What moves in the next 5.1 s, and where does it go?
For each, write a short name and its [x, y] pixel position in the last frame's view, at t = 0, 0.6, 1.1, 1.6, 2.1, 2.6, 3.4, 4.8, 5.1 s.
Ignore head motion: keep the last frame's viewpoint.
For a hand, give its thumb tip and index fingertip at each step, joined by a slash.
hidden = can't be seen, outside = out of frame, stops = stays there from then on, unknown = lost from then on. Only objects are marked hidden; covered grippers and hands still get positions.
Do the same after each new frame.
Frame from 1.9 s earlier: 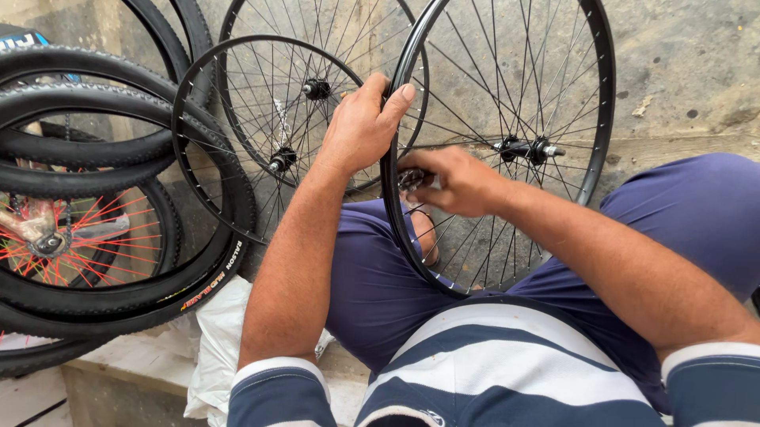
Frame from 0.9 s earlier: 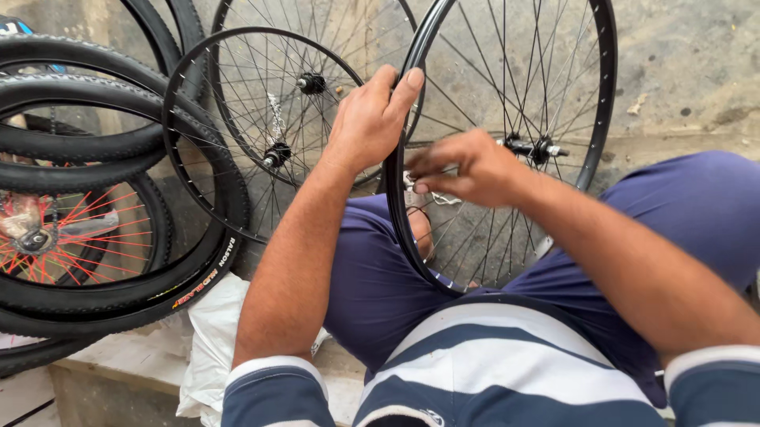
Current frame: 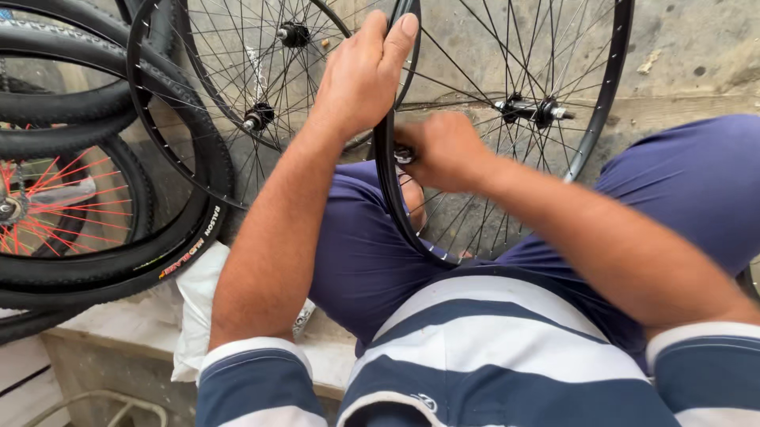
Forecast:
small round metal spoke wrench: [404, 154] [405, 146] [396, 144] [397, 144] [389, 149] [393, 154] [399, 161] [407, 166] [403, 142]
left hand: [412, 24]/[388, 46] [401, 26]/[378, 55] [399, 26]/[375, 57] [399, 25]/[374, 57] [402, 9]/[377, 27] [413, 24]/[394, 0] [411, 40]/[393, 18] [413, 36]/[399, 23] [415, 34]/[396, 31]
right hand: [403, 170]/[399, 149] [413, 151]/[412, 137] [394, 161]/[395, 135] [399, 151]/[389, 126] [386, 159]/[398, 144] [415, 224]/[413, 210] [400, 161]/[391, 146] [411, 180]/[401, 154] [405, 182]/[404, 168]

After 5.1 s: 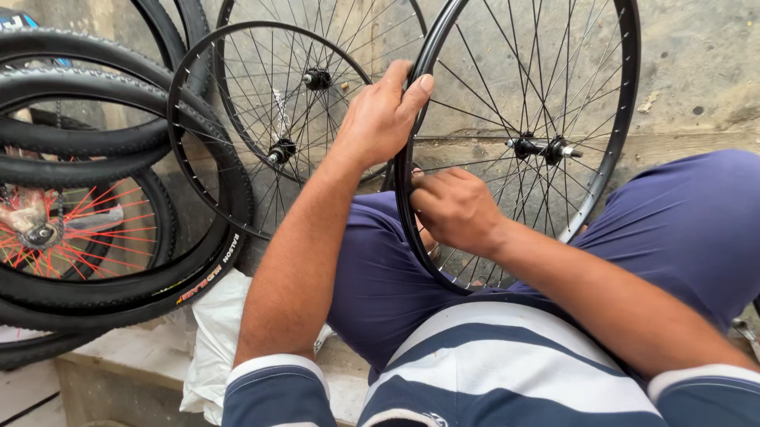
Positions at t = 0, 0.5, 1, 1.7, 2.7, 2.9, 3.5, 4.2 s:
small round metal spoke wrench: [417, 176] [420, 193] [422, 209] [424, 207] [425, 210] [422, 214] stops
left hand: [428, 79]/[410, 76] [429, 69]/[407, 90] [432, 70]/[410, 89] [430, 72]/[413, 83] [439, 74]/[414, 92] [435, 72]/[410, 90] [432, 75]/[407, 93] [429, 85]/[411, 62]
right hand: [418, 212]/[418, 200] [413, 217]/[408, 190] [418, 216]/[409, 182] [427, 226]/[421, 205] [435, 225]/[420, 202] [420, 222]/[422, 202] [416, 220]/[416, 204] [420, 210]/[413, 208]

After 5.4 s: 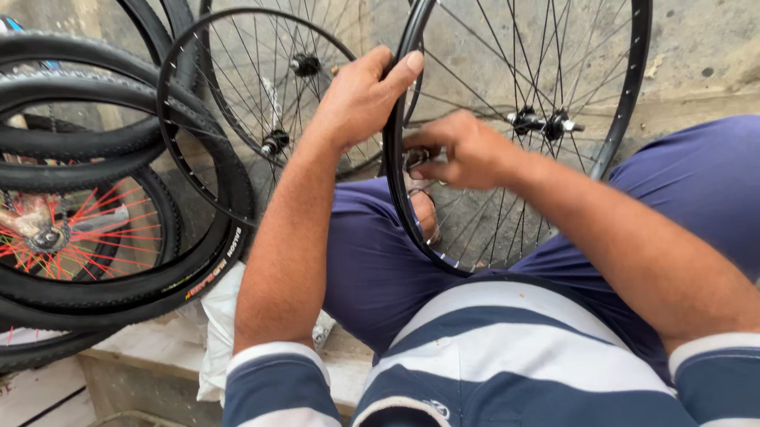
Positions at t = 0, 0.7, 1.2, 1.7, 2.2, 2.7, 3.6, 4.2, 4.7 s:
small round metal spoke wrench: [416, 158] [424, 163] [419, 176] [419, 164] [439, 196] [424, 163] [420, 166] [423, 163] [419, 170]
left hand: [417, 59]/[384, 91] [432, 52]/[402, 81] [429, 56]/[401, 83] [431, 52]/[401, 77] [432, 75]/[410, 71] [428, 62]/[398, 81] [426, 69]/[396, 83] [427, 55]/[403, 87] [428, 53]/[401, 84]
right hand: [417, 180]/[404, 148] [425, 183]/[406, 151] [414, 178]/[414, 151] [417, 171]/[426, 162] [442, 214]/[438, 200] [419, 154]/[412, 146] [422, 186]/[414, 160] [424, 174]/[411, 152] [412, 180]/[413, 151]

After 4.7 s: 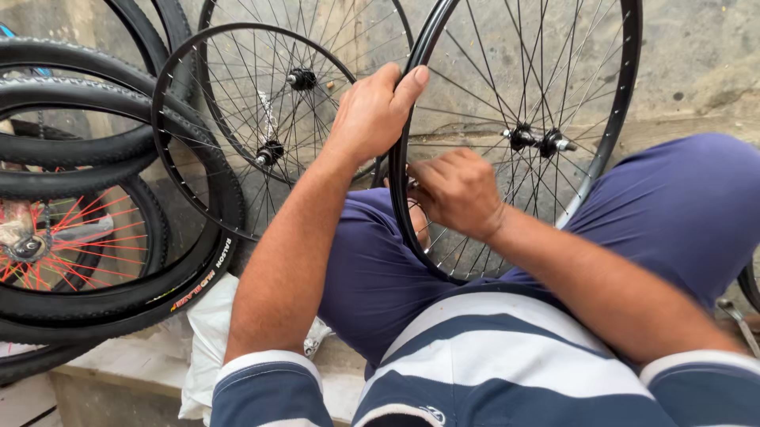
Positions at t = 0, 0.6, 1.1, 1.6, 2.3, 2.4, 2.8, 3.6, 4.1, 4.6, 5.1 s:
black spoked bicycle wheel: [536, 140] [525, 140] [525, 134] [523, 136] [528, 141] [526, 139] [533, 139] [543, 53] [515, 50] [532, 92] [523, 143]
small round metal spoke wrench: [412, 183] [430, 160] [409, 132] [411, 135] hidden hidden hidden [506, 148] [501, 158] [626, 76] [450, 158]
left hand: [421, 71]/[395, 100] [404, 87]/[383, 97] [404, 95]/[385, 117] [415, 71]/[387, 80] [422, 78]/[396, 82] [429, 86]/[397, 80] [420, 114]/[397, 57] [446, 51]/outside [420, 82]/outside [465, 83]/[436, 3] [411, 104]/[398, 71]
right hand: [405, 192]/[406, 164] [431, 177]/[434, 150] [398, 122]/[390, 119] [398, 160]/[393, 125] [412, 150]/[408, 144] [412, 152]/[405, 143] [423, 174]/[410, 151] [514, 163]/[523, 140] [497, 147]/[500, 134] [654, 26]/[647, 43] [431, 174]/[444, 153]

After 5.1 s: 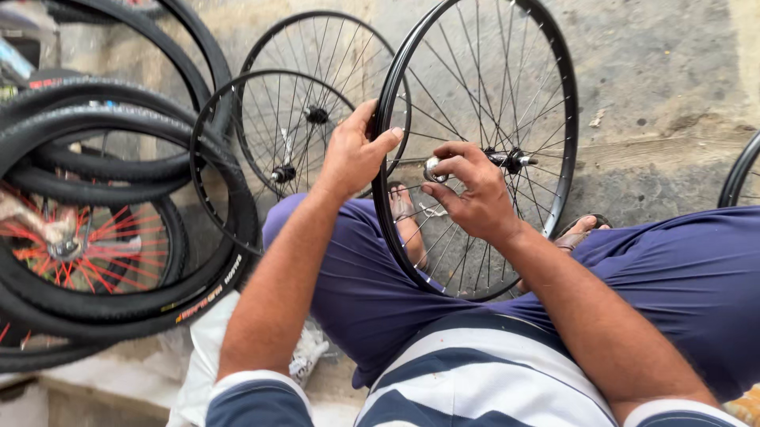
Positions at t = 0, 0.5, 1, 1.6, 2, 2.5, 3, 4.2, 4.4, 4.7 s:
small round metal spoke wrench: [436, 170] [427, 169] [410, 189] [411, 193] [408, 196] [403, 196] [406, 196] [427, 208] [426, 187] [408, 194]
left hand: [403, 127]/[394, 103] [426, 59]/[396, 54] [413, 91]/[392, 79] [427, 93]/[401, 93] [418, 84]/[397, 82] [417, 79]/[399, 96] [418, 78]/[400, 95] [409, 116]/[392, 101] [403, 127]/[387, 107] [409, 97]/[385, 116]
right hand: [421, 185]/[431, 165] [414, 183]/[423, 166] [412, 207]/[414, 191] [408, 209]/[395, 184] [408, 211]/[399, 185] [410, 213]/[416, 196] [403, 209]/[400, 185] [422, 228]/[420, 196] [426, 207]/[427, 184] [405, 187]/[399, 179]

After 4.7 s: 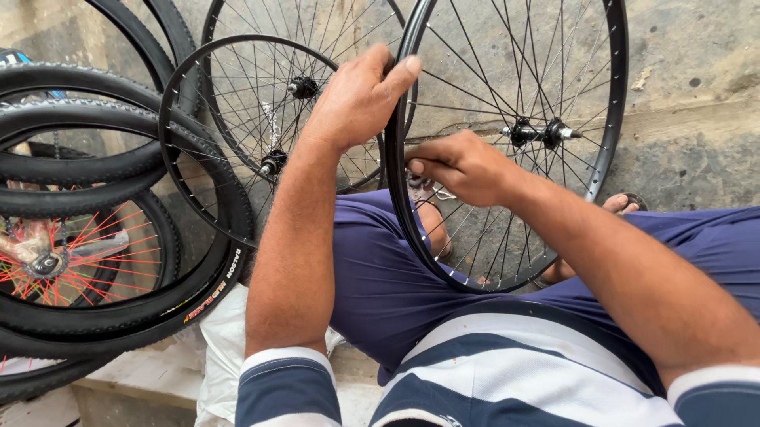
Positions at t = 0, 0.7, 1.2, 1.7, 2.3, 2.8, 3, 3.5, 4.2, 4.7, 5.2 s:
small round metal spoke wrench: [418, 179] [432, 177] [422, 178] [412, 179] [423, 174] [409, 177] [410, 179] [436, 156] [420, 164] [426, 175] [423, 170]
left hand: [415, 63]/[384, 85] [433, 45]/[411, 44] [429, 53]/[402, 58] [420, 55]/[392, 65] [420, 56]/[396, 69] [421, 49]/[401, 47] [427, 34]/[407, 24] [400, 97]/[391, 68] [425, 43]/[397, 83] [427, 50]/[402, 59] [431, 53]/[402, 66]
right hand: [414, 171]/[405, 161] [435, 181]/[428, 167] [416, 189]/[428, 177] [416, 183]/[403, 161] [425, 181]/[420, 166] [408, 182]/[420, 174] [416, 195]/[410, 173] [439, 179]/[435, 159] [419, 186]/[407, 153] [422, 182]/[424, 167] [432, 177]/[424, 167]

